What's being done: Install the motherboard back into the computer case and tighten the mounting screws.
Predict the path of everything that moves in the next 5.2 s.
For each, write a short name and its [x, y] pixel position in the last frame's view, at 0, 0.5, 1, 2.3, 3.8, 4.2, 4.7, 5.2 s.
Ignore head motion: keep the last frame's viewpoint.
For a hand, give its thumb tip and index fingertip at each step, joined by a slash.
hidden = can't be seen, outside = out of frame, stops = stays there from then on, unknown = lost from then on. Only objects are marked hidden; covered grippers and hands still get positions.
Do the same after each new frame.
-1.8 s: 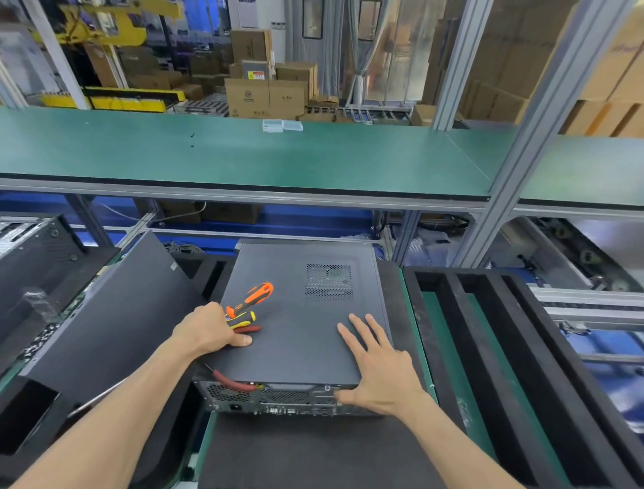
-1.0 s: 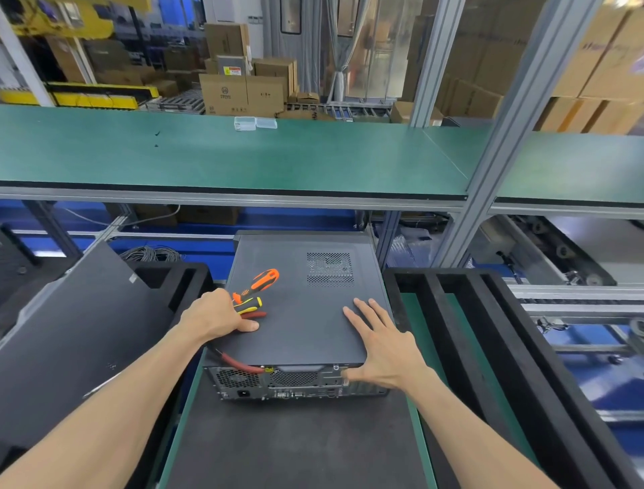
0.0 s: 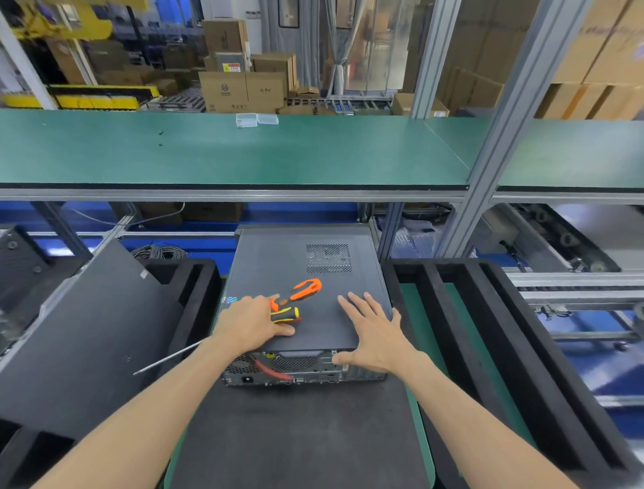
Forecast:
yellow and black screwdriver: [284, 315] [320, 382] [326, 427] [321, 396] [397, 392] [394, 388] [397, 391] [399, 398]
long orange-handled screwdriver: [296, 295] [329, 367] [322, 414] [370, 423] stops
red-handled cutting pliers: [266, 367] [299, 461] [304, 488] [299, 470] stops
left hand: [296, 328]/[276, 309] [330, 401]/[304, 374] [333, 451]/[308, 420] [307, 381]/[308, 380] [389, 359]/[397, 361] stops
right hand: [334, 354]/[341, 294] [330, 368]/[334, 356] [340, 408]/[335, 397] [342, 417]/[329, 400] [392, 388]/[389, 406] [398, 392]/[381, 400] [391, 393]/[381, 402] [399, 395]/[388, 400]

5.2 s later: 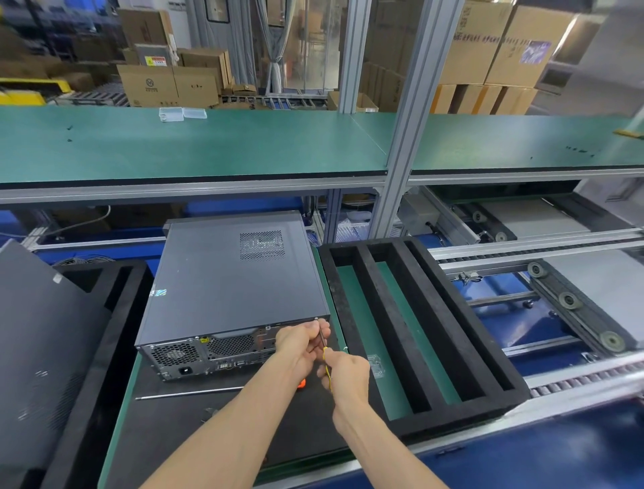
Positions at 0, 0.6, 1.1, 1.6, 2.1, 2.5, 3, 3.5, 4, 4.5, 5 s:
yellow and black screwdriver: [326, 358] [326, 354] [326, 357] [325, 357] [328, 355] [326, 352] [330, 353] [329, 355] [335, 362] [329, 359] [246, 376]
left hand: [317, 330]/[326, 326] [317, 329]/[325, 325] [317, 328]/[323, 324] [316, 328]/[324, 323] [314, 325]/[322, 325] [315, 322]/[324, 324] [320, 321]/[323, 322] [314, 325]/[324, 324] [320, 323]/[326, 323] [282, 329]/[283, 343] [233, 342]/[241, 335]
right hand: [326, 355]/[316, 360] [313, 354]/[315, 367] [327, 345]/[318, 362] [329, 351]/[318, 365] [314, 352]/[321, 367] [318, 351]/[320, 368] [317, 349]/[326, 357] [333, 345]/[324, 358] [337, 362]/[330, 366] [330, 354]/[324, 357] [246, 370]/[235, 383]

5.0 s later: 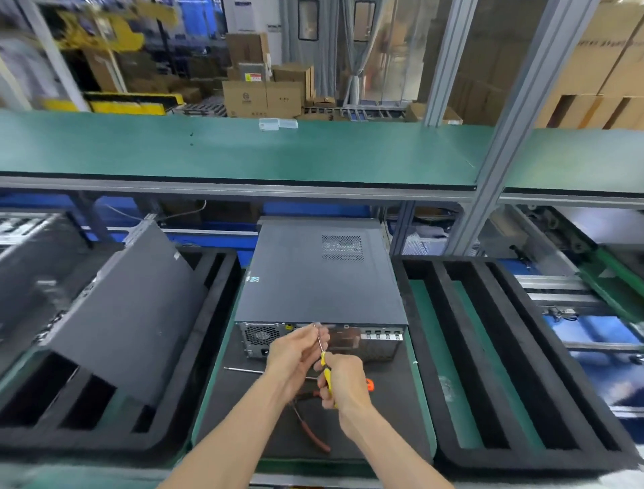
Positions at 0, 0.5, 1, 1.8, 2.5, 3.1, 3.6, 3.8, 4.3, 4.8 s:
yellow and black screwdriver: [326, 367] [274, 377] [274, 375] [265, 371] stops
left hand: [316, 333]/[323, 328] [282, 338]/[286, 331] [282, 337]/[286, 329] [281, 335]/[285, 331] [280, 340]/[285, 332] [281, 340]/[285, 331] [280, 338]/[283, 329] stops
right hand: [326, 361]/[316, 371] [284, 365]/[270, 374] [284, 361]/[271, 366] [261, 367]/[263, 381] [255, 387]/[270, 386] [262, 381]/[263, 386] [265, 384]/[264, 385] [253, 384]/[267, 387] [263, 378]/[264, 386] [268, 382]/[266, 385]

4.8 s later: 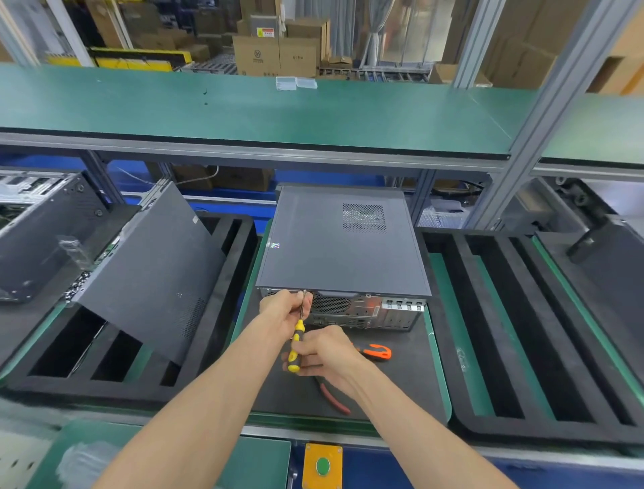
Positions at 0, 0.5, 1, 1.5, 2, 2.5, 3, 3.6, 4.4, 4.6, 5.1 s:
dark gray vented side panel: [342, 239] [342, 239] [342, 239] [342, 239] [342, 239] [342, 239] [342, 239] [342, 239] [343, 236] [343, 234] [357, 210]
yellow and black screwdriver: [297, 338] [300, 338] [297, 340] [302, 340] [331, 348] [351, 370] [356, 380] stops
left hand: [305, 301]/[307, 295] [304, 301]/[307, 294] [304, 301]/[304, 293] [309, 292]/[306, 294] [274, 311]/[272, 315] [314, 304]/[313, 319] [332, 284]/[339, 301] [336, 279]/[335, 298] [335, 268]/[322, 284] [337, 272]/[325, 278] [329, 250]/[313, 259]
right hand: [292, 345]/[290, 348] [282, 344]/[294, 349] [292, 342]/[285, 346] [287, 343]/[298, 349] [333, 356]/[337, 360] [370, 373]/[367, 361] [364, 339]/[364, 330] [347, 281]/[350, 295] [368, 275]/[361, 284] [365, 272]/[364, 280] [375, 268]/[376, 258]

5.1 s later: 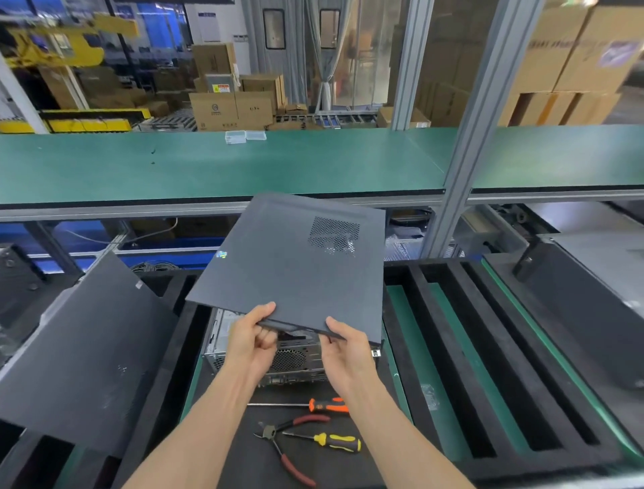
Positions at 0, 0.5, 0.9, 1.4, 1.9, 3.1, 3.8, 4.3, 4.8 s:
dark gray vented side panel: [300, 262] [394, 271] [464, 312] [504, 333] [531, 324] [566, 330] [567, 337] stops
left hand: [273, 307]/[254, 321] [355, 285]/[341, 293] [430, 292]/[419, 295] [473, 289]/[455, 292] [526, 270]/[510, 275] [485, 295]/[485, 307] [466, 279]/[482, 303] [441, 311]/[448, 322] [425, 373]/[420, 371]
right hand: [319, 322]/[321, 310] [396, 324]/[403, 311] [467, 342]/[470, 338] [510, 336]/[506, 335] [571, 315]/[557, 319] [588, 305]/[553, 308] [467, 316]/[457, 307] [450, 337]/[438, 343] [451, 375]/[439, 379]

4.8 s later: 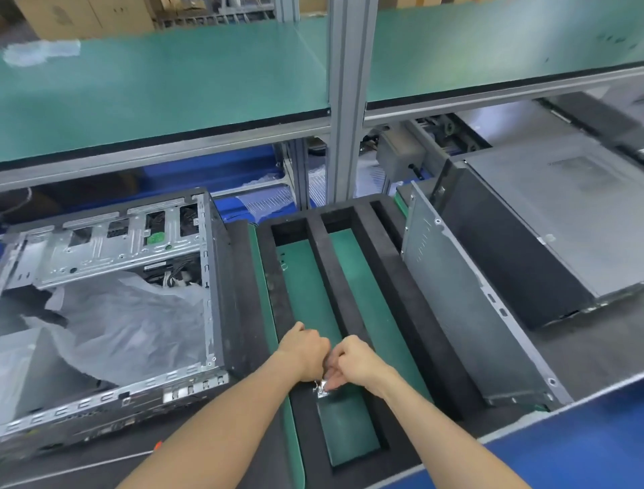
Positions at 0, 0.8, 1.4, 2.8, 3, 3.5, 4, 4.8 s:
small clear plastic screw box: [322, 387] [329, 353] [315, 288] [323, 269] [314, 267] [300, 305] [286, 350] [282, 355]
left hand: [318, 361]/[313, 360] [330, 340]/[327, 332] [322, 298]/[313, 272] [316, 257]/[321, 250] [302, 247]/[310, 259] [290, 271]/[290, 257] [268, 313]/[272, 308] [275, 322]/[277, 311]
right hand: [344, 364]/[330, 372] [355, 348]/[338, 352] [340, 295]/[347, 293] [336, 266]/[337, 272] [333, 276]/[343, 279] [315, 307]/[321, 318] [294, 353]/[301, 362] [309, 346]/[287, 355]

